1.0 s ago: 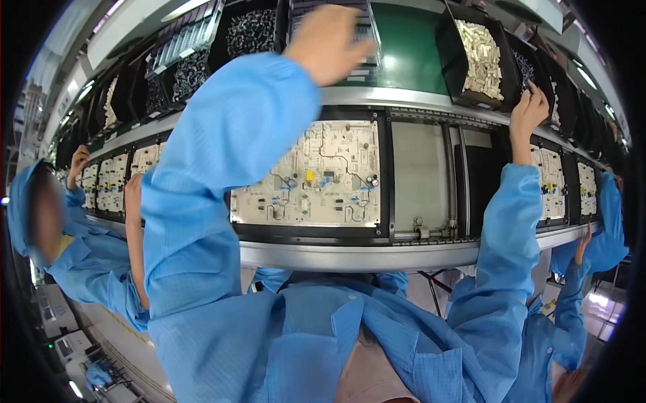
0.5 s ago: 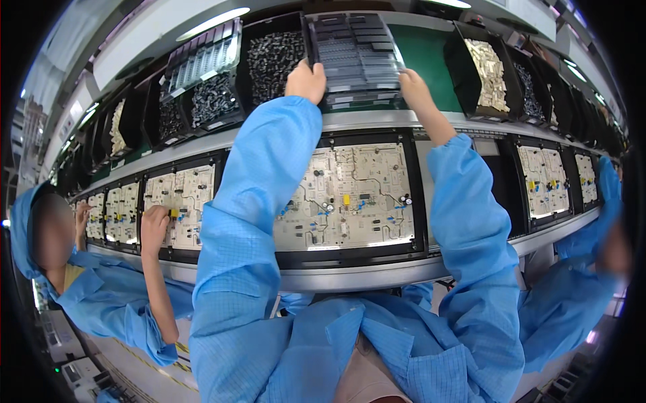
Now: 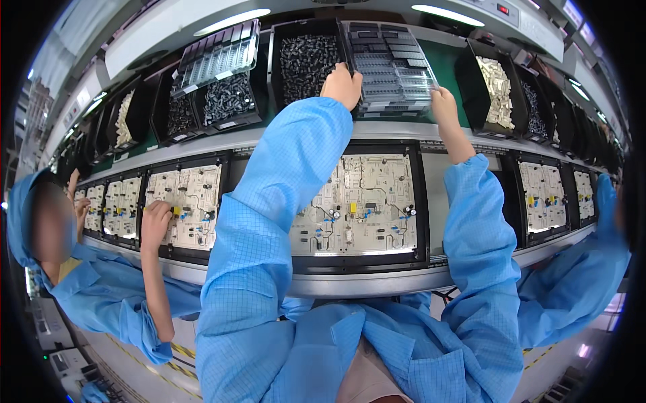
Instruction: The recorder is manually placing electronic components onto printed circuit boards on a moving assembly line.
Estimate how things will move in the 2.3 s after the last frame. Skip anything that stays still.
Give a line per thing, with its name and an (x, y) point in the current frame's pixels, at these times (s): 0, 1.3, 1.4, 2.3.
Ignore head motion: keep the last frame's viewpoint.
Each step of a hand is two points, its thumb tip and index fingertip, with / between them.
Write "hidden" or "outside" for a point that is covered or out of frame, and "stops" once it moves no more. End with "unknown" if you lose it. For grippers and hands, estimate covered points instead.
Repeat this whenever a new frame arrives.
bin of clear plastic component tubes: (389, 69) (445, 76) stops
black bin of small black components: (307, 65) (374, 63) stops
black bin of black and silver capacitors: (229, 98) (229, 98) (229, 98) (275, 87)
clear plastic component tray: (217, 56) (217, 56) (217, 56) (258, 46)
black bin of small dark components: (180, 113) (180, 113) (182, 111) (209, 93)
left hand: (355, 71)/(344, 71) (262, 62)/(241, 46) (205, 83)/(173, 66) (257, 85)/(249, 83)
right hand: (431, 90)/(427, 91) (312, 66)/(311, 45) (267, 67)/(275, 36) (315, 64)/(310, 36)

